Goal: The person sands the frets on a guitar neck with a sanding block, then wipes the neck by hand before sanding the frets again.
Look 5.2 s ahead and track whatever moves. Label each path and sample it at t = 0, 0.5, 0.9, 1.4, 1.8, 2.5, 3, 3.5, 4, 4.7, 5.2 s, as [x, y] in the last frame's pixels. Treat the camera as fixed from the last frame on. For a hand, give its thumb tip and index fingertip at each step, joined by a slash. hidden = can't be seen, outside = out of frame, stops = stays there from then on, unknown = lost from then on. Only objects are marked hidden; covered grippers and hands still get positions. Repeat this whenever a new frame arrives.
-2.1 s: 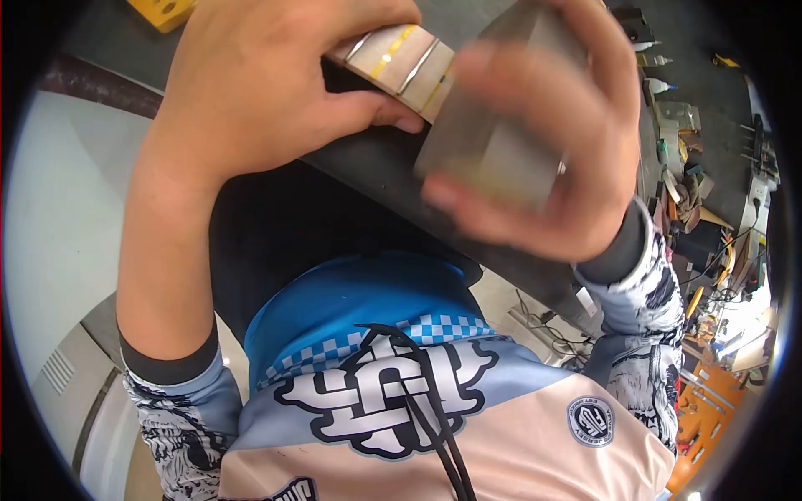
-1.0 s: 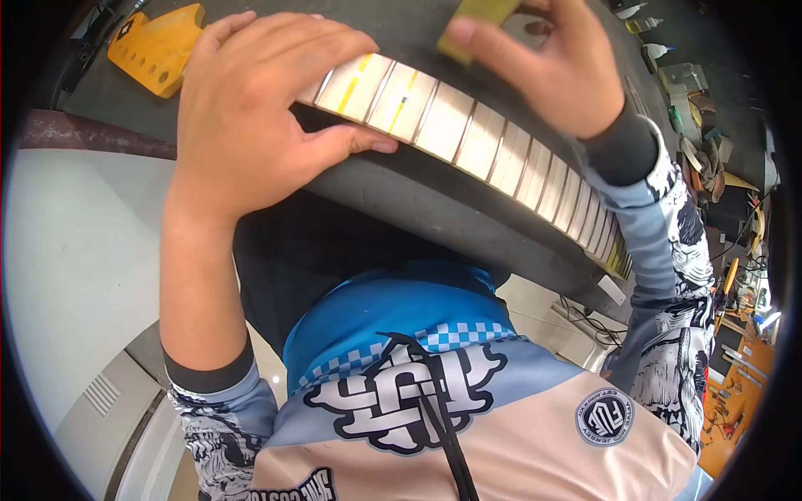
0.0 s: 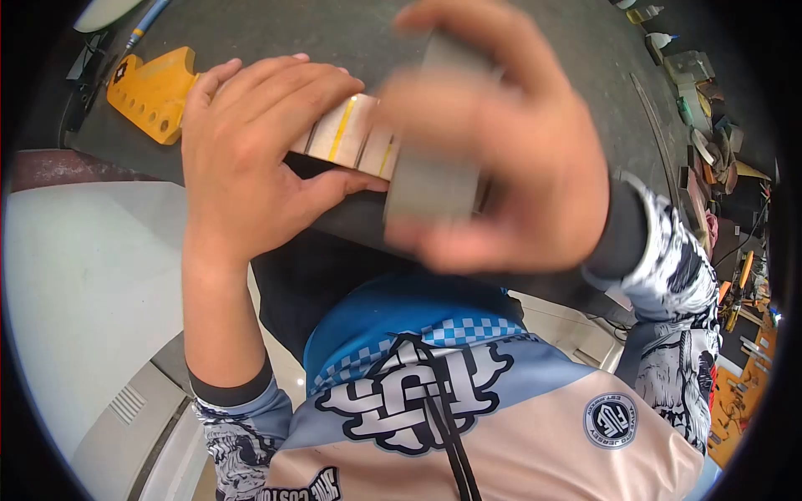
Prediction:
yellow and gray sanding block: [441, 144] [419, 184] [442, 68] [416, 150] [405, 198] [420, 184] [457, 85] [608, 18] [703, 177] [703, 210] [680, 209]
wooden guitar neck: [376, 140] [377, 135] [421, 156] [360, 133] [367, 132] [366, 124] [417, 153] [439, 146] [392, 117] [434, 139] [444, 145]
left hand: [355, 159]/[343, 84] [355, 160]/[345, 84] [343, 153]/[343, 85] [347, 157]/[337, 87] [356, 159]/[338, 91] [343, 162]/[330, 81] [359, 163]/[337, 92] [395, 168]/[370, 66] [515, 269]/[521, 122] [324, 154]/[348, 66] [359, 192]/[390, 68]
right hand: [428, 197]/[390, 110] [422, 223]/[369, 172] [424, 135]/[401, 29] [399, 186]/[343, 126] [422, 214]/[340, 196] [386, 157]/[358, 94] [461, 134]/outside [614, 38]/outside [712, 187]/[725, 142] [717, 223]/[726, 182] [668, 252]/[707, 155]

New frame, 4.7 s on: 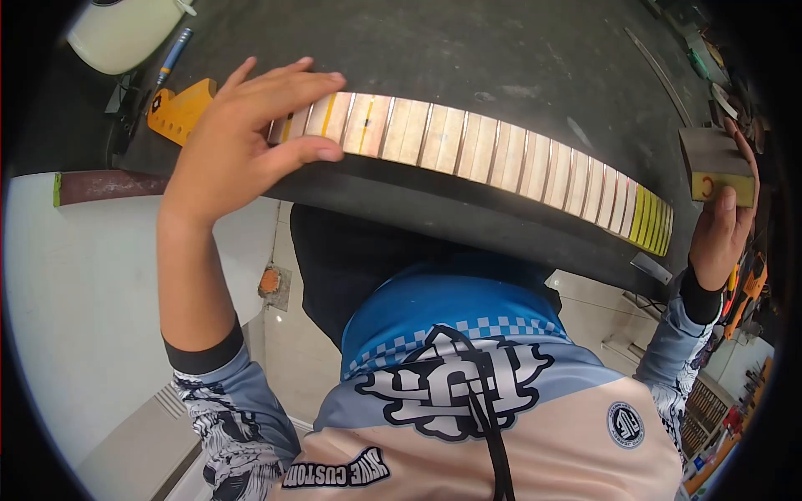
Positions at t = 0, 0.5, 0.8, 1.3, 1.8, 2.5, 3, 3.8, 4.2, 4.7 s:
yellow and gray sanding block: [717, 167] [663, 157] [449, 80] [447, 142] [448, 158] [437, 163] [486, 52] [423, 159] [399, 173] [401, 176]
wooden guitar neck: [420, 133] [428, 137] [411, 135] [407, 132] [403, 137] [408, 134] [422, 142] [393, 149] stops
left hand: [326, 159]/[334, 86] [360, 186]/[367, 81] [364, 166]/[345, 75] [358, 168]/[357, 82] [386, 180]/[348, 94] [378, 174]/[344, 94] [358, 185]/[321, 112] [361, 184]/[320, 115] [369, 186]/[324, 112] [380, 187]/[333, 108]
right hand: [733, 179]/[736, 131] [656, 206]/[686, 91] [442, 133]/[410, 16] [446, 198]/[400, 117] [430, 181]/[385, 124] [423, 179]/[374, 118] [472, 78]/outside [384, 146]/[358, 78] [383, 196]/[350, 123] [385, 204]/[358, 154]

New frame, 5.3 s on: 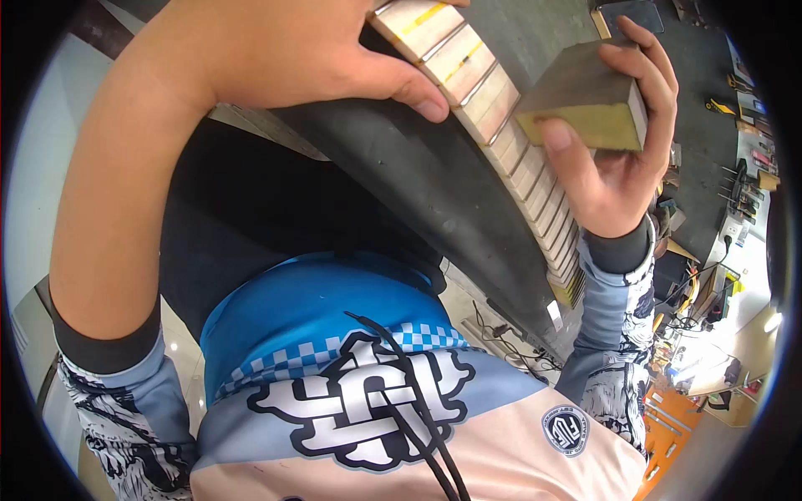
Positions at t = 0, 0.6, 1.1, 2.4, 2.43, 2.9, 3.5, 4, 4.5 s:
yellow and gray sanding block: [585, 98] [566, 102] [561, 108] [568, 103] [568, 106] [570, 102] [602, 120] [560, 119] [542, 162]
left hand: [438, 126]/[453, 2] [427, 125]/[448, 5] [431, 122]/outside [426, 125]/[455, 2] [426, 123]/[453, 1] [408, 92]/outside [422, 136]/[431, 11] [417, 109]/[423, 2] [400, 96]/outside
right hand: [553, 125]/[613, 42] [522, 129]/[587, 33] [531, 127]/[592, 40] [500, 146]/[628, 31] [487, 156]/[628, 33] [507, 103]/[612, 29] [579, 155]/[650, 59] [495, 169]/[596, 47] [467, 195]/[572, 60]

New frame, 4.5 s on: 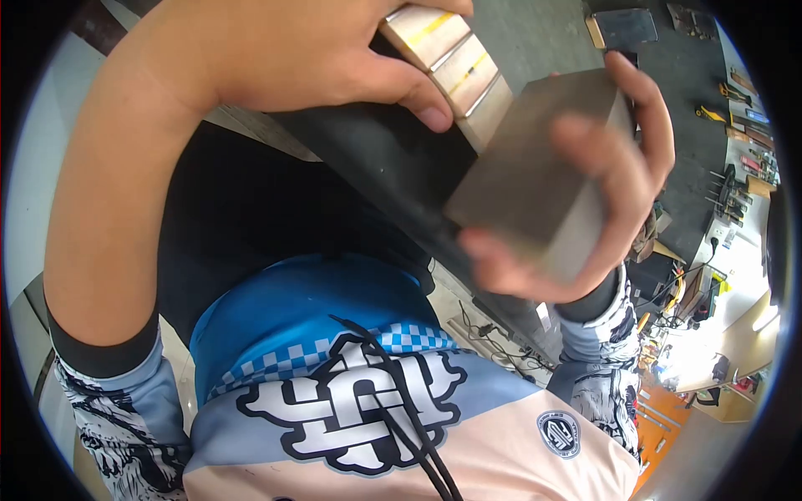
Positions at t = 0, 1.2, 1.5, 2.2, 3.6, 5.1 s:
yellow and gray sanding block: [545, 175] [552, 108] [538, 113] [609, 98] [579, 92] [557, 71]
wooden guitar neck: [479, 103] [476, 103] [470, 103] [476, 120] [488, 113] hidden
left hand: [404, 103]/outside [420, 112]/[421, 10] [424, 126]/[426, 16] [433, 151]/[430, 27] [431, 120]/[430, 15] unknown
right hand: [470, 204]/[580, 79] [505, 159]/[556, 57] [481, 155]/[530, 43] [614, 134]/[636, 27] [554, 104]/[603, 54] [445, 121]/outside

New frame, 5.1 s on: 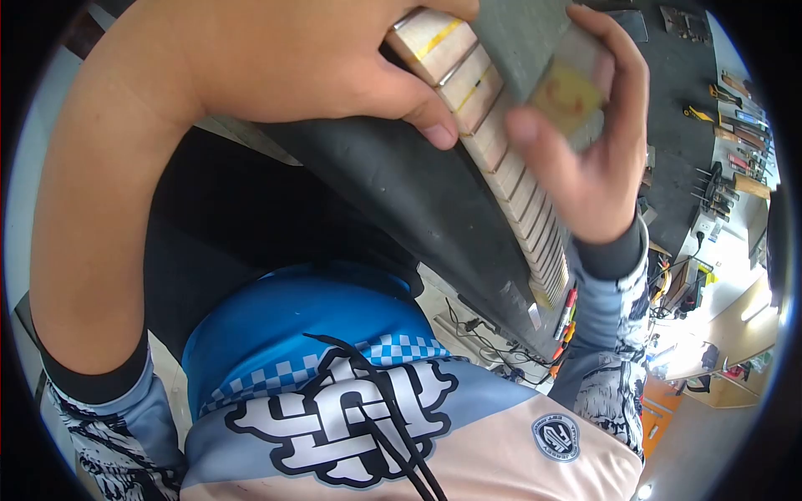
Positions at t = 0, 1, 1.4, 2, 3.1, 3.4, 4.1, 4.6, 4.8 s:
yellow and gray sanding block: [570, 85] [572, 86] [584, 101] [575, 98] [556, 142] [574, 108] [573, 131] [577, 133] [614, 106]
right hand: [452, 130]/[583, 8] [512, 107]/[584, 33] [579, 117]/[611, 44] [536, 129]/[607, 30] [486, 195]/[614, 47] [513, 145]/[616, 40] [502, 156]/[614, 69] [535, 130]/[607, 66] [618, 90]/[621, 58]

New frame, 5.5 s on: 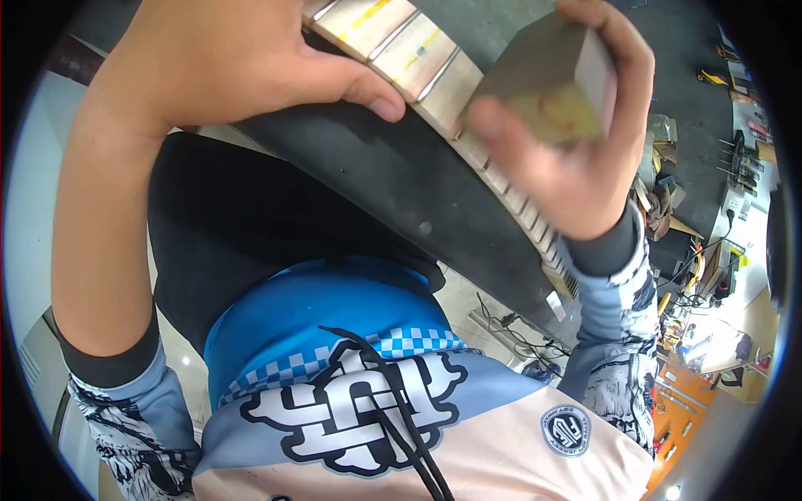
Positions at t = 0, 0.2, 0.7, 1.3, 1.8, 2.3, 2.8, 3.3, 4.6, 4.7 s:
yellow and gray sanding block: [546, 83] [516, 138] [521, 118] [550, 78] [588, 56] [568, 51] [590, 88] [607, 135] [551, 82] [543, 75]
wooden guitar neck: [449, 90] [446, 82] [434, 91] [439, 92] [448, 98] [439, 98] [423, 116] [426, 109] [449, 79] [448, 77]
left hand: [365, 106]/[376, 3] [376, 99]/outside [367, 107]/[374, 0] [354, 105]/[365, 1] [350, 114]/outside [351, 111]/outside [349, 126]/[372, 1] [340, 110]/outside [420, 130]/[429, 26] [413, 118]/[420, 21]
right hand: [464, 117]/[579, 13] [436, 186]/[533, 27] [432, 179]/[542, 36] [451, 137]/[552, 1] [640, 18]/outside [563, 33]/[570, 6] [652, 73]/[616, 51] [547, 129]/[626, 54] [467, 118]/outside [467, 120]/outside

